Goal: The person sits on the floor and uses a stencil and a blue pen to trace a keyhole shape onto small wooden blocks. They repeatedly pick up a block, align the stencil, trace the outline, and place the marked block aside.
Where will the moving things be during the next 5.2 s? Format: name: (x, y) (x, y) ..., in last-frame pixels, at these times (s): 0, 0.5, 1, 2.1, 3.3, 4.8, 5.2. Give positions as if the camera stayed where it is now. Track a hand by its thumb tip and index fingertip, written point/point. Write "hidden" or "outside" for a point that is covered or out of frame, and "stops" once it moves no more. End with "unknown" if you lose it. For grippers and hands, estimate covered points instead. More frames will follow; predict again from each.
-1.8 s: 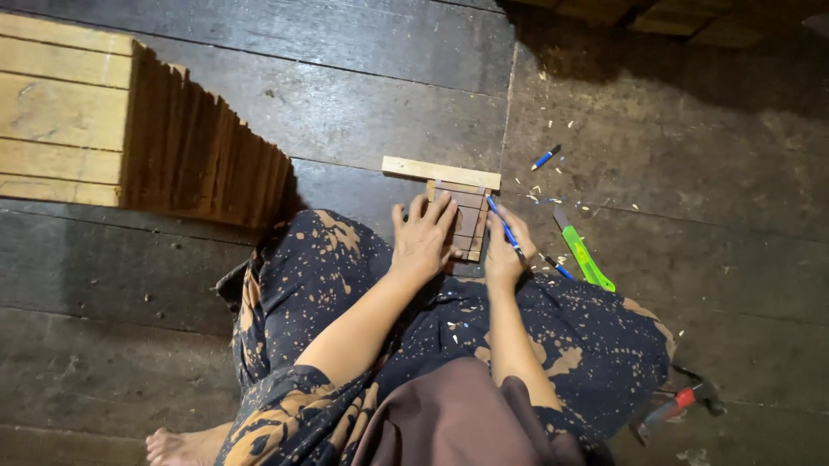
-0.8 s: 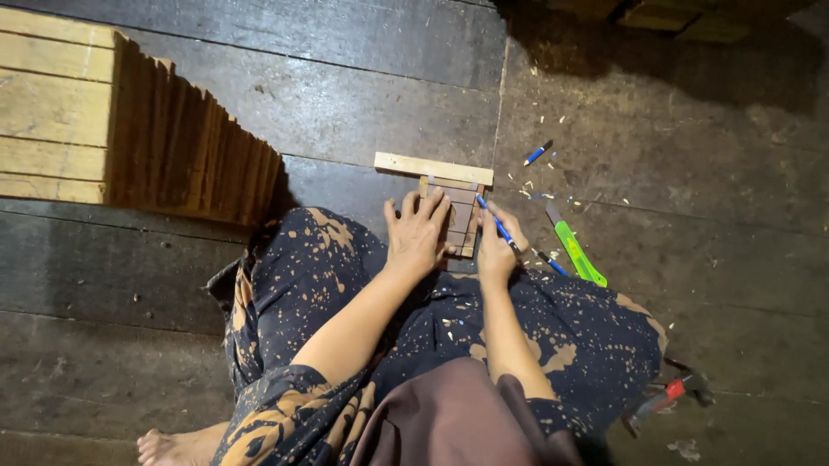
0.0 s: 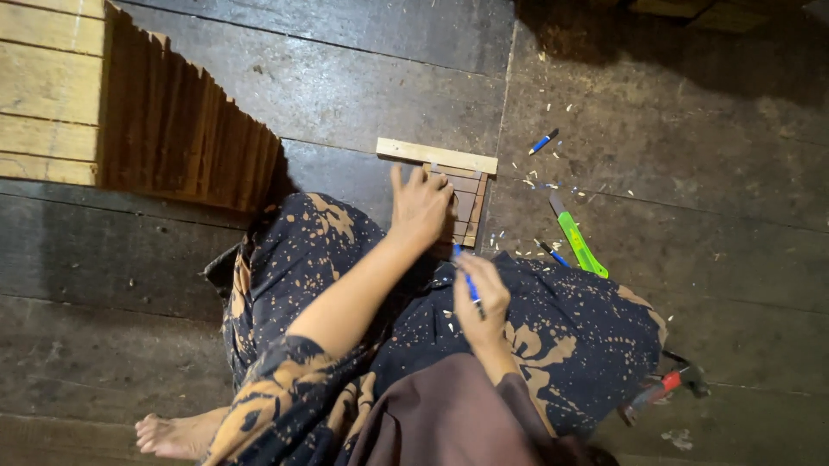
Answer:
blue pen with black end: (469, 282) hidden hidden (492, 191) (479, 168) (474, 228) (467, 228)
left hand: (449, 206)/(450, 191) (447, 163)/(457, 122) (446, 175)/(461, 105) (436, 217)/(448, 189) (441, 211)/(445, 191) (433, 221)/(445, 195) (434, 221)/(446, 193)
right hand: (460, 271)/(453, 262) (436, 226)/(433, 229) (430, 195)/(429, 171) (473, 181)/(477, 173) (461, 167)/(461, 158) (462, 215)/(461, 211) (456, 212)/(453, 209)

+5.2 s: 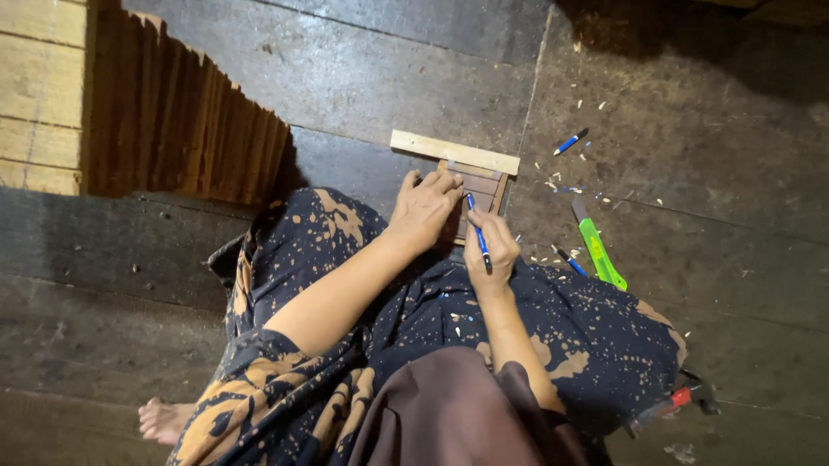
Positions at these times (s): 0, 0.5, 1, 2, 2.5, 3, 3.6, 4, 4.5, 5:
blue pen with black end: (481, 236) (488, 229) (488, 234) (476, 256) (467, 211) (471, 211) (472, 215) (472, 218) (479, 173) (493, 181)
left hand: (446, 221)/(460, 193) (444, 217)/(459, 194) (445, 223)/(460, 191) (445, 227)/(458, 194) (450, 215)/(458, 193) (451, 212)/(460, 194) (451, 202)/(457, 199) (450, 201)/(458, 198) (447, 229)/(460, 194) (446, 228)/(458, 192)
right hand: (470, 218)/(467, 215) (473, 217)/(470, 216) (472, 226)/(470, 221) (471, 242)/(467, 230) (460, 224)/(459, 216) (459, 219)/(458, 222) (455, 226)/(450, 234) (453, 229)/(451, 235) (470, 190)/(476, 184) (471, 200)/(467, 197)

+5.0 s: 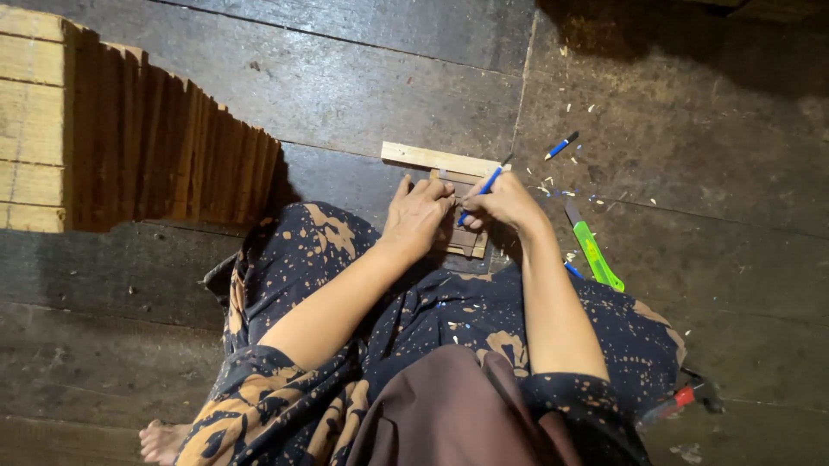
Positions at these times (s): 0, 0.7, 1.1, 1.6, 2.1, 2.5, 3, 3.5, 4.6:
blue pen with black end: (486, 189) (495, 238) (486, 240) (486, 239) (464, 300) (456, 304) (458, 299) (452, 269) (482, 256)
brown keyhole stencil: (457, 214) (462, 213) (462, 213) (464, 212) (463, 214) (464, 213) (463, 213) (465, 213) (542, 243)
left hand: (441, 237)/(452, 201) (439, 237)/(451, 203) (439, 236)/(450, 203) (440, 237)/(451, 203) (442, 240)/(453, 205) (443, 241)/(455, 205) (443, 243)/(455, 205) (445, 235)/(456, 200) (437, 235)/(434, 208)
right hand: (464, 209)/(460, 206) (474, 223)/(476, 219) (469, 222)/(469, 220) (461, 229)/(462, 224) (452, 281)/(447, 276) (438, 281)/(433, 282) (451, 276)/(444, 271) (461, 269)/(460, 235) (470, 255)/(489, 242)

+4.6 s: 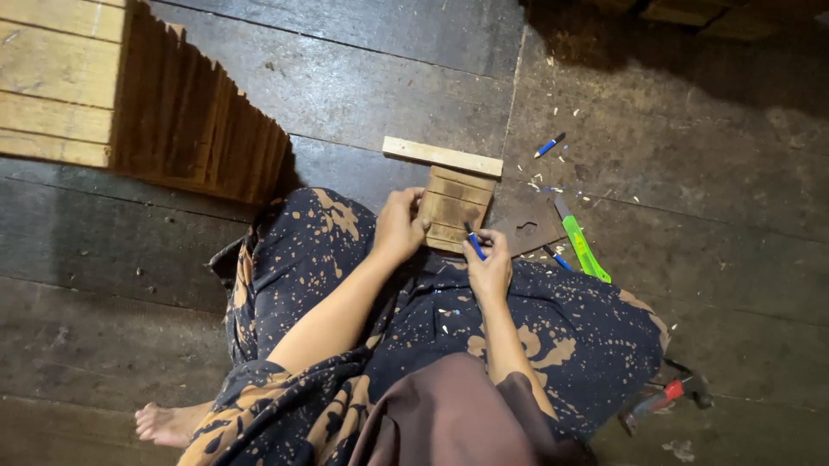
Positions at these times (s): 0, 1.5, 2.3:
blue pen with black end: (475, 243) (509, 261) (510, 250)
small grooved wooden block: (455, 210) (466, 223) (469, 200)
left hand: (432, 220)/(430, 195) (450, 199)/(442, 202) (441, 189)/(440, 170)
right hand: (464, 242)/(481, 231) (509, 229)/(504, 233) (486, 229)/(494, 220)

